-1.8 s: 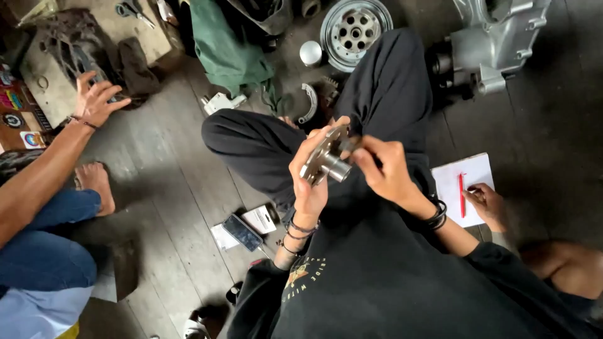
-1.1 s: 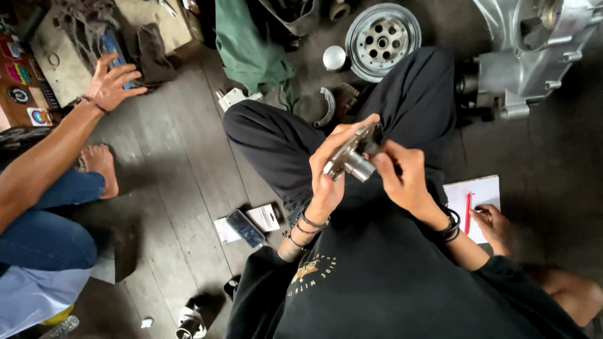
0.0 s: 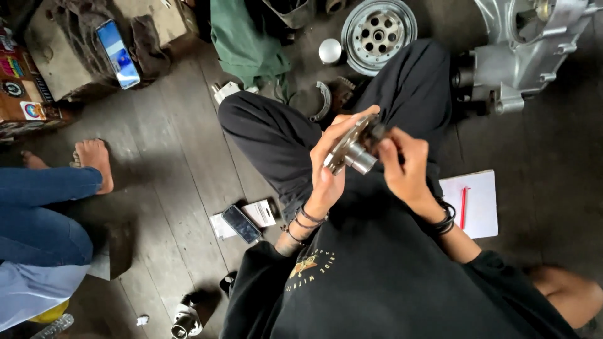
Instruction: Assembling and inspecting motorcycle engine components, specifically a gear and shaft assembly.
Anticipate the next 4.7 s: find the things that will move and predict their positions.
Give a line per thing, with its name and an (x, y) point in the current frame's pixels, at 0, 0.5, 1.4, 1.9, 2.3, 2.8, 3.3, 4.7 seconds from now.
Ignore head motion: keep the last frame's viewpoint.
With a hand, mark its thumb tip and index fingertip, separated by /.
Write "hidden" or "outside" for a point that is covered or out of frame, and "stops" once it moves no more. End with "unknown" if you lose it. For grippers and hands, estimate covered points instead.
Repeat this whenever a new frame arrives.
round metal plate with cylindrical hub: (353, 147) (352, 151) (355, 157) (363, 160) (358, 163) (360, 159) (364, 162) (358, 153)
small dark wire brush: (379, 136) (384, 128) (384, 136) (392, 144) (388, 146) (390, 142) (386, 151) (376, 147)
left hand: (321, 172)/(361, 116) (321, 178)/(356, 120) (323, 188)/(362, 130) (333, 187)/(375, 131) (329, 191)/(372, 130) (328, 185)/(374, 128) (335, 193)/(376, 131) (335, 182)/(367, 125)
right hand: (384, 138)/(378, 157) (386, 133)/(382, 153) (386, 141)/(382, 160) (389, 150)/(391, 169) (391, 148)/(389, 172) (391, 147)/(387, 165) (386, 152)/(391, 171) (379, 147)/(382, 165)

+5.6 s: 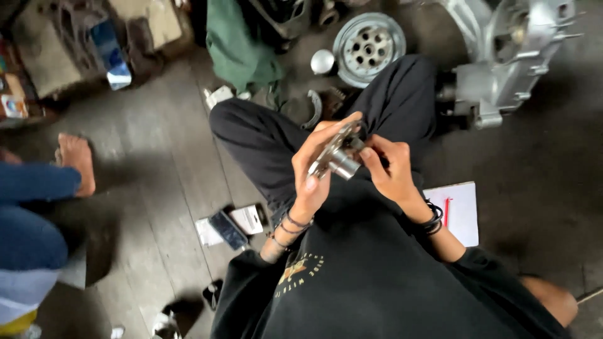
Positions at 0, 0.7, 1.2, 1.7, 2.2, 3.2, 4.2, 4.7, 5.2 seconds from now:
round metal plate with cylindrical hub: (337, 153) (337, 152) (338, 157) (332, 154) (341, 158) (337, 155) (337, 159) (342, 157) (347, 162)
small dark wire brush: (359, 147) (362, 134) (367, 138) (353, 151) (362, 146) (355, 152) (356, 151) (367, 150) (378, 145)
left hand: (314, 179)/(344, 124) (314, 182)/(347, 124) (314, 186)/(346, 133) (307, 181)/(340, 127) (318, 184)/(350, 133) (313, 182)/(346, 128) (315, 177)/(345, 129) (321, 179)/(353, 127) (327, 181)/(360, 129)
right hand: (365, 145)/(364, 163) (371, 134)/(365, 154) (373, 140)/(369, 159) (357, 152)/(359, 172) (368, 151)/(360, 167) (360, 155)/(359, 172) (363, 154)/(362, 172) (370, 153)/(373, 172) (381, 151)/(373, 169)

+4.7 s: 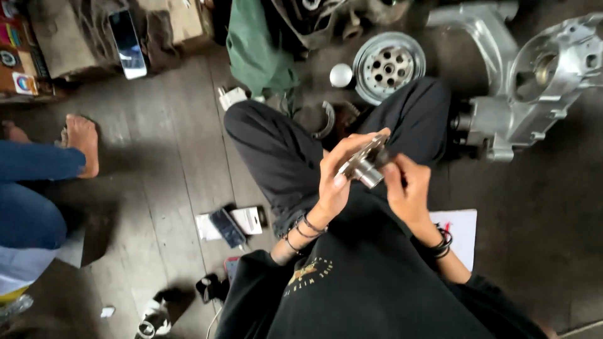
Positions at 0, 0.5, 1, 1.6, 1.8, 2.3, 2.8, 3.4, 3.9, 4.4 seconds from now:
small dark wire brush: (384, 158) (396, 154) (388, 169) (403, 151) (387, 163) (399, 154) (398, 157) (398, 153) (401, 152) (392, 152)
left hand: (342, 180)/(376, 134) (348, 182)/(384, 136) (347, 179)/(384, 139) (349, 173)/(386, 134) (348, 170)/(383, 128) (347, 177)/(386, 133) (352, 177)/(388, 137) (347, 177)/(382, 135) (347, 179)/(387, 135) (350, 169)/(385, 126)
right hand: (387, 161)/(388, 181) (399, 160)/(389, 178) (393, 169)/(388, 191) (408, 158)/(400, 177) (396, 163)/(391, 188) (404, 159)/(393, 176) (402, 163)/(393, 179) (401, 160)/(395, 176) (406, 159)/(397, 177) (399, 160)/(389, 176)

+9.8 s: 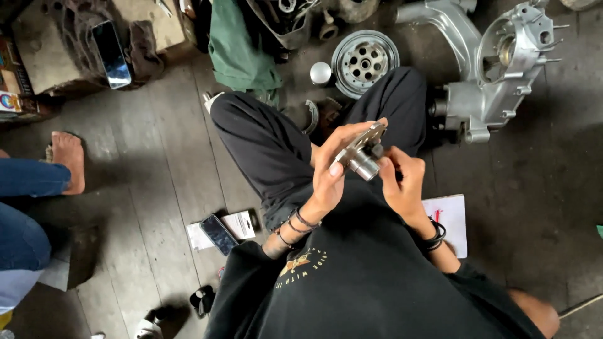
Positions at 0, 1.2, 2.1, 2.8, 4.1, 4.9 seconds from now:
small dark wire brush: (378, 152) (392, 137) (376, 146) (384, 140) (383, 138) (371, 149)
right hand: (384, 155)/(382, 175) (397, 145)/(389, 164) (379, 150)/(379, 162) (387, 147)/(378, 162) (390, 145)/(378, 165) (379, 152)/(374, 168)

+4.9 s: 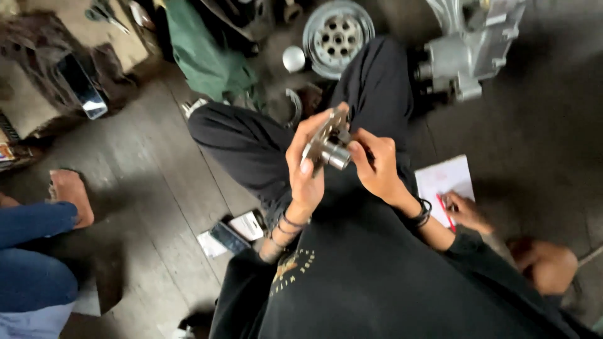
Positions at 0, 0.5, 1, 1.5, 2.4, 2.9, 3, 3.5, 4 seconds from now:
round metal plate with cylindrical hub: (327, 143) (339, 155) (345, 162) (346, 165) (332, 163) stops
small dark wire brush: (346, 138) (371, 130) (370, 142) (379, 138) (357, 157) (356, 161) (358, 155) (349, 164) (357, 150)
left hand: (307, 162)/(334, 110) (329, 169)/(350, 125) (345, 174)/(360, 130) (345, 186)/(363, 133) (332, 197)/(349, 134) (328, 200)/(349, 134) (324, 202)/(347, 136) (326, 196)/(347, 128) (311, 195)/(346, 134)
right hand: (353, 140)/(352, 157) (368, 135)/(367, 129) (359, 148)/(373, 137) (369, 149)/(381, 136) (337, 181)/(358, 151) (336, 183)/(357, 152) (341, 173)/(362, 144) (331, 188)/(353, 157) (339, 171)/(364, 145)

